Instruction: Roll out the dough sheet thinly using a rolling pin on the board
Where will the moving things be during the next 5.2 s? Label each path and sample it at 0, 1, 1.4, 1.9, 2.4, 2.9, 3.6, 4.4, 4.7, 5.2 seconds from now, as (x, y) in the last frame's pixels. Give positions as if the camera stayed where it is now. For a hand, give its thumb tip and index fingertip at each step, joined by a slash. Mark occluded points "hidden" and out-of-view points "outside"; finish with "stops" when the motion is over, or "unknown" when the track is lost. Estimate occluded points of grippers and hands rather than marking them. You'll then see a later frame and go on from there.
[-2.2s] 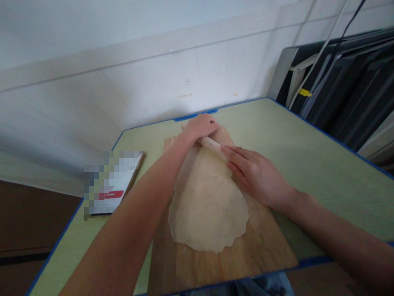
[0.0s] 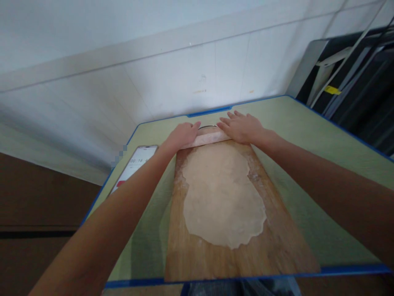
wooden rolling pin: (211, 138) (217, 136) (217, 135) (218, 149) (220, 156) (215, 139) (219, 145) (223, 161) (216, 167) (205, 155)
left hand: (198, 123)/(195, 129) (206, 112)/(202, 118) (206, 113)/(201, 117) (208, 144)/(203, 143) (210, 151)/(205, 143) (201, 115)/(198, 127) (208, 133)/(206, 134) (215, 170)/(208, 151) (201, 188)/(204, 164) (204, 179)/(204, 151)

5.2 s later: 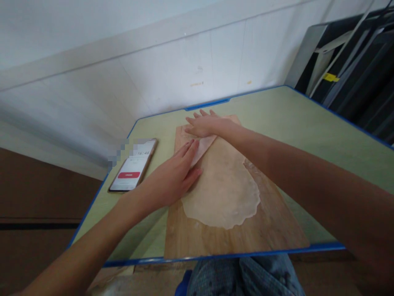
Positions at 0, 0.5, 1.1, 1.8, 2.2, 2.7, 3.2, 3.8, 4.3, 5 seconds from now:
wooden rolling pin: (202, 146) (201, 153) (205, 151) (210, 153) (222, 158) (216, 164) (212, 168) (206, 178) (219, 168) (209, 168)
left hand: (200, 168)/(200, 142) (214, 168)/(208, 141) (224, 170)/(211, 141) (223, 179)/(212, 146) (257, 199)/(250, 175) (240, 203)/(240, 180) (241, 208)/(243, 182) (234, 213)/(239, 185) (246, 211)/(254, 195) (244, 212)/(251, 189)
right hand: (184, 129)/(186, 118) (179, 130)/(182, 115) (182, 130)/(183, 116) (200, 127)/(193, 120) (213, 129)/(199, 123) (199, 135)/(185, 124) (188, 136)/(179, 128) (168, 144)/(162, 141) (191, 134)/(187, 132) (163, 141)/(164, 133)

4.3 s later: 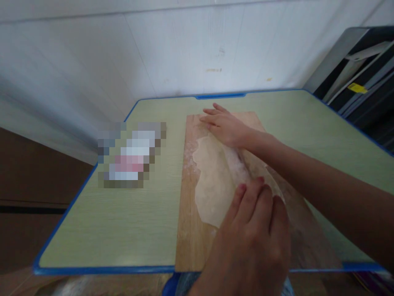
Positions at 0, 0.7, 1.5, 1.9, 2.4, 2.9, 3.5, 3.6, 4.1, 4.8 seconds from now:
wooden rolling pin: (237, 167) (228, 165) (232, 167) (228, 168) (222, 171) (228, 166) (223, 169) (227, 169) (225, 170) (215, 177)
left hand: (279, 222)/(281, 202) (273, 221)/(279, 195) (295, 229)/(293, 210) (297, 228)/(294, 208) (285, 224)/(291, 218) (291, 229)/(294, 221) (288, 228)/(295, 226) (290, 230)/(294, 227) (285, 232)/(290, 237) (273, 226)/(281, 237)
right hand: (205, 124)/(198, 122) (174, 127)/(173, 119) (183, 118)/(177, 109) (178, 119)/(170, 109) (167, 128)/(158, 122) (198, 123)/(188, 111) (188, 128)/(175, 115) (194, 126)/(182, 114) (196, 125)/(181, 119) (172, 137)/(166, 129)

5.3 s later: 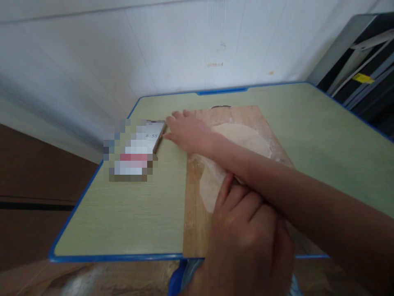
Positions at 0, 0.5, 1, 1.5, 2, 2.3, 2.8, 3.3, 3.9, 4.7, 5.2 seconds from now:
wooden rolling pin: (218, 171) (222, 165) (223, 164) (223, 162) (237, 156) (254, 151) (246, 136) (247, 139) (260, 138) (236, 150) (239, 150)
left hand: (278, 218)/(286, 229) (277, 216)/(289, 227) (276, 214)/(291, 226) (278, 213)/(291, 225) (263, 206)/(284, 203) (252, 202)/(274, 189) (249, 150)/(241, 132) (256, 138)/(244, 133) (279, 160)/(266, 133) (253, 154)/(259, 130) (250, 156)/(263, 130)
right hand: (167, 134)/(169, 124) (175, 126)/(176, 119) (181, 128)/(176, 122) (184, 129)/(178, 121) (226, 118)/(209, 104) (252, 117)/(243, 109) (248, 107)/(248, 99) (247, 111)/(235, 111) (266, 112)/(248, 109) (265, 111)/(251, 111) (265, 109)/(253, 114)

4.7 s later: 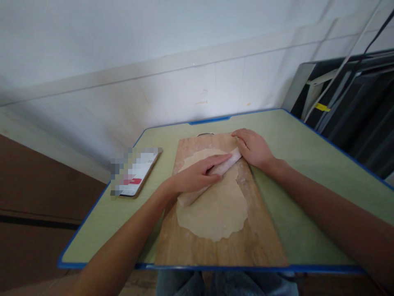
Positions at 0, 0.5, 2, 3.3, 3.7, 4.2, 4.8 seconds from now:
wooden rolling pin: (215, 173) (217, 173) (232, 166) (229, 168) (230, 169) (237, 184) (255, 182)
left hand: (222, 177)/(231, 156) (219, 179)/(232, 156) (241, 185)/(231, 156) (220, 169)/(214, 161) (219, 162)/(212, 150) (223, 189)/(225, 160) (245, 146)/(240, 138)
right hand: (238, 139)/(230, 139) (238, 138)/(232, 141) (241, 142)/(233, 133) (250, 145)/(241, 140) (247, 156)/(237, 149) (261, 208)/(249, 168) (262, 177)/(244, 156)

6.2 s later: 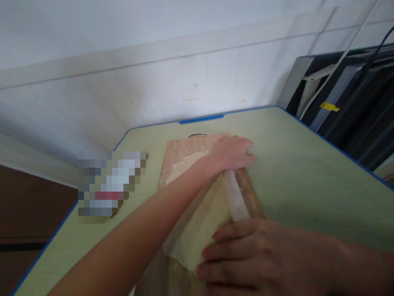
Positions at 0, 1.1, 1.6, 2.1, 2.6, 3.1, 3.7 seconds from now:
wooden rolling pin: (235, 197) (236, 199) (240, 200) (233, 193) (246, 199) (238, 195) (232, 193)
left hand: (252, 155)/(248, 152) (243, 156)/(247, 145) (252, 149)/(250, 151) (233, 151)/(237, 148) (253, 152)/(253, 155) (232, 149)/(241, 145) (221, 150)/(236, 146)
right hand: outside/(207, 292) outside/(200, 289) outside outside outside/(205, 290) outside/(206, 292) outside/(200, 279)

